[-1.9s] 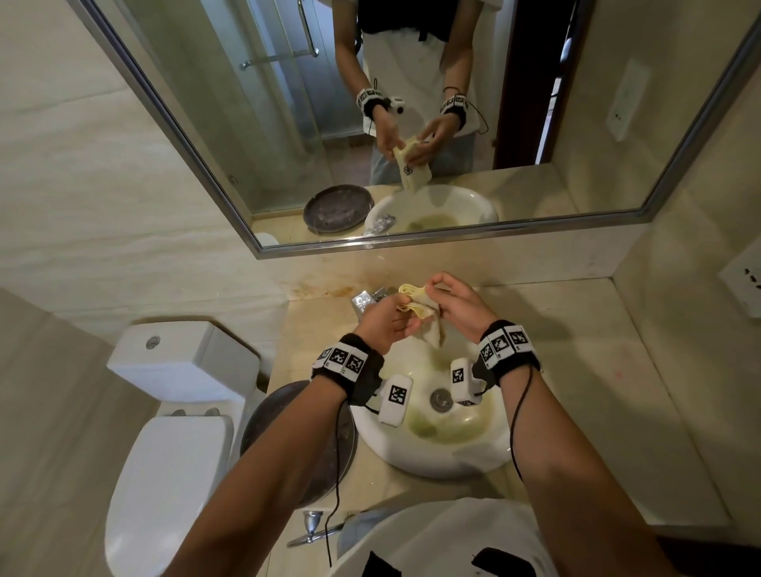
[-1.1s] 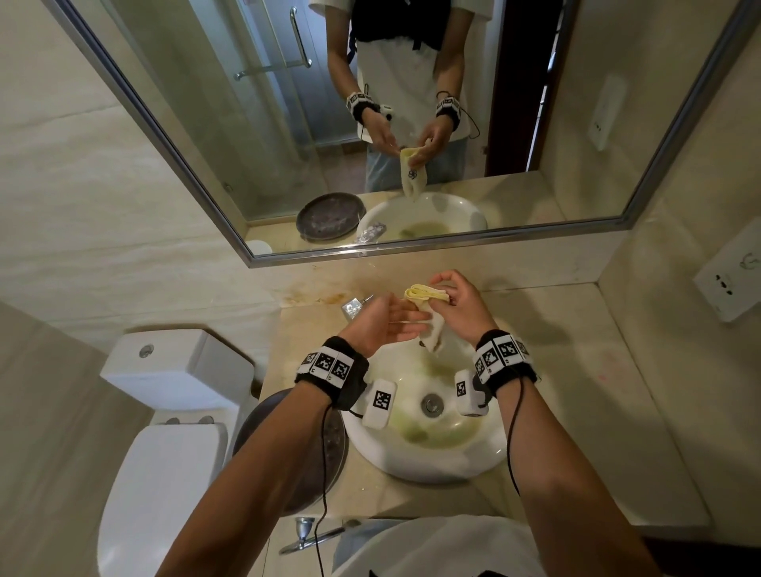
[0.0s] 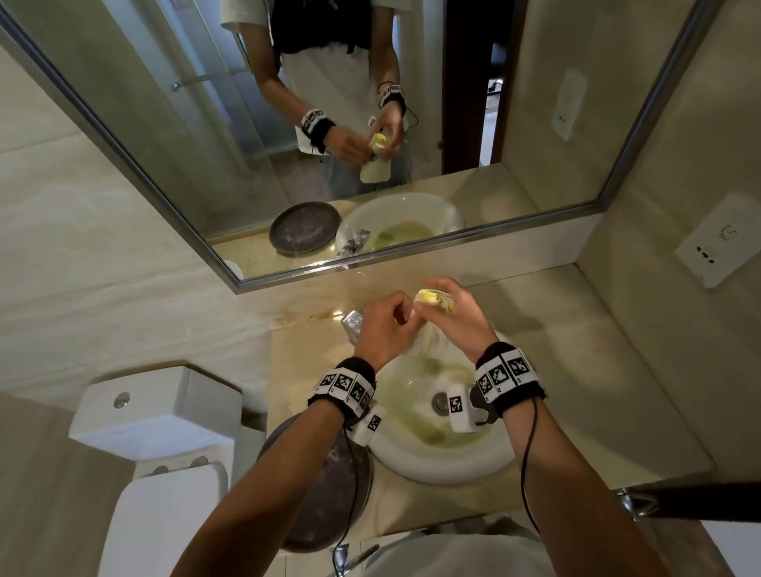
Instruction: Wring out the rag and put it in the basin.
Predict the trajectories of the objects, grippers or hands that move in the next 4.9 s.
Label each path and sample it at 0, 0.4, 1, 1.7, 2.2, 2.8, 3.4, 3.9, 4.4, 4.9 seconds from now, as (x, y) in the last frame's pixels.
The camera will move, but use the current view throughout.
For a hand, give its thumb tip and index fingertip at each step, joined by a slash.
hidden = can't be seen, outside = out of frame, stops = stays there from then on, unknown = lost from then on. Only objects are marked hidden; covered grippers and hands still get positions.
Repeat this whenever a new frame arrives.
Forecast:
pale yellow rag: (432, 318) (423, 330) (432, 309) (433, 324) (431, 333) (437, 332) (452, 332) (449, 335) (448, 344) (450, 353)
left hand: (424, 310)/(410, 319) (417, 340)/(412, 327) (448, 344)/(441, 324) (441, 359)/(429, 335) (433, 365)/(419, 342) (431, 353)/(419, 335) (437, 362)/(448, 338) (446, 371)/(448, 350) (450, 376)/(439, 356) (457, 377)/(441, 358)
right hand: (417, 304)/(425, 284) (430, 307)/(424, 300) (444, 286)/(431, 275) (429, 301)/(427, 286) (433, 307)/(424, 302) (439, 308)/(432, 302) (440, 281)/(450, 285) (429, 280)/(445, 292) (441, 298)/(450, 301) (456, 311)/(459, 314)

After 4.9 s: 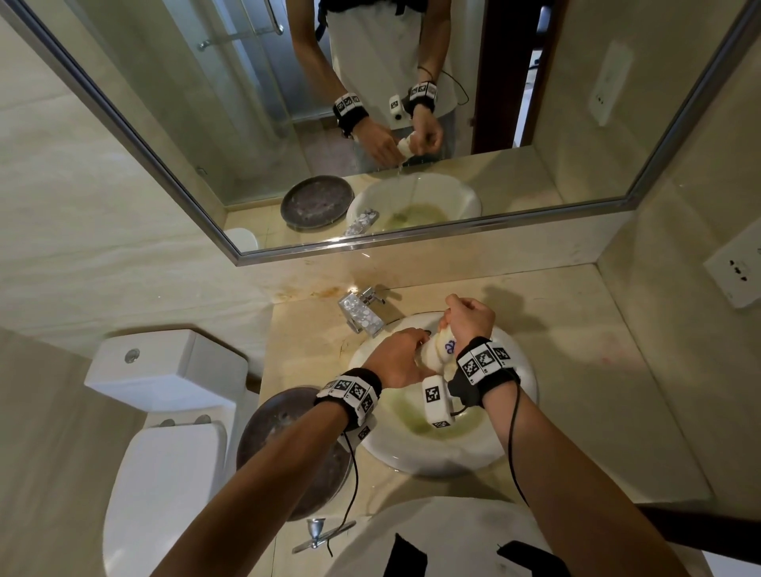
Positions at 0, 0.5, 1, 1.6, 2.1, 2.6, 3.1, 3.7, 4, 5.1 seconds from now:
pale yellow rag: (438, 349) (439, 349) (442, 347) (436, 337) (421, 330) (415, 337) (428, 350) (436, 367) (439, 361) (427, 358)
left hand: (441, 374)/(428, 353) (443, 370)/(425, 343) (428, 375)/(422, 355) (442, 364)/(423, 336) (415, 332)/(428, 335) (421, 370)/(423, 358) (429, 377)/(429, 366) (437, 390)/(422, 359) (434, 376)/(424, 349) (450, 385)/(437, 380)
right hand: (449, 306)/(451, 310) (458, 308)/(455, 313) (469, 313)/(465, 320) (427, 295)/(436, 300) (445, 252)/(448, 291) (420, 270)/(440, 304) (439, 302)/(444, 321) (458, 336)/(445, 342) (458, 329)/(450, 337) (414, 303)/(435, 327)

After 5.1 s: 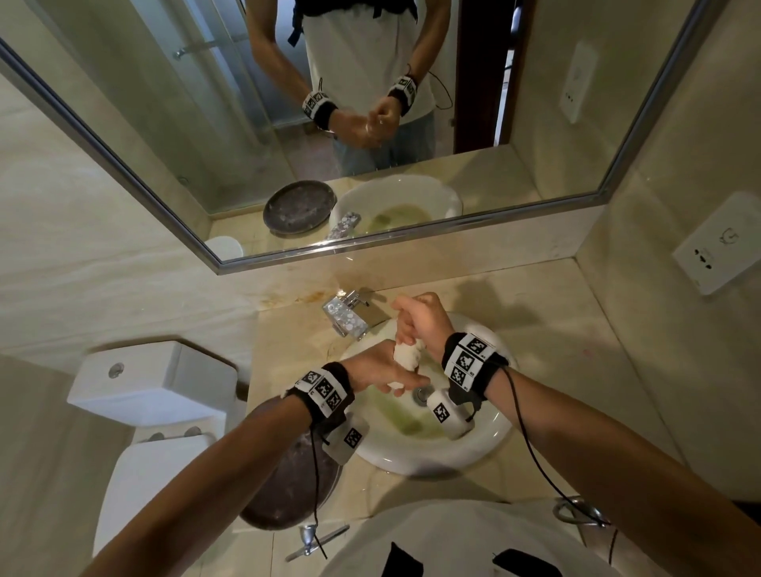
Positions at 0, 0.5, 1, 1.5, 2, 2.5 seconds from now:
pale yellow rag: (407, 358) (420, 367) (427, 377) (410, 358) (345, 371) (272, 440)
left hand: (431, 384)/(418, 380) (426, 391)/(416, 383) (409, 382)/(407, 374) (408, 380)/(398, 365) (351, 394)/(335, 379) (289, 446)/(266, 438)
right hand: (392, 305)/(412, 327) (430, 325)/(424, 340) (445, 361)/(443, 360) (419, 328)/(412, 336) (391, 359)/(405, 332) (379, 395)/(376, 384)

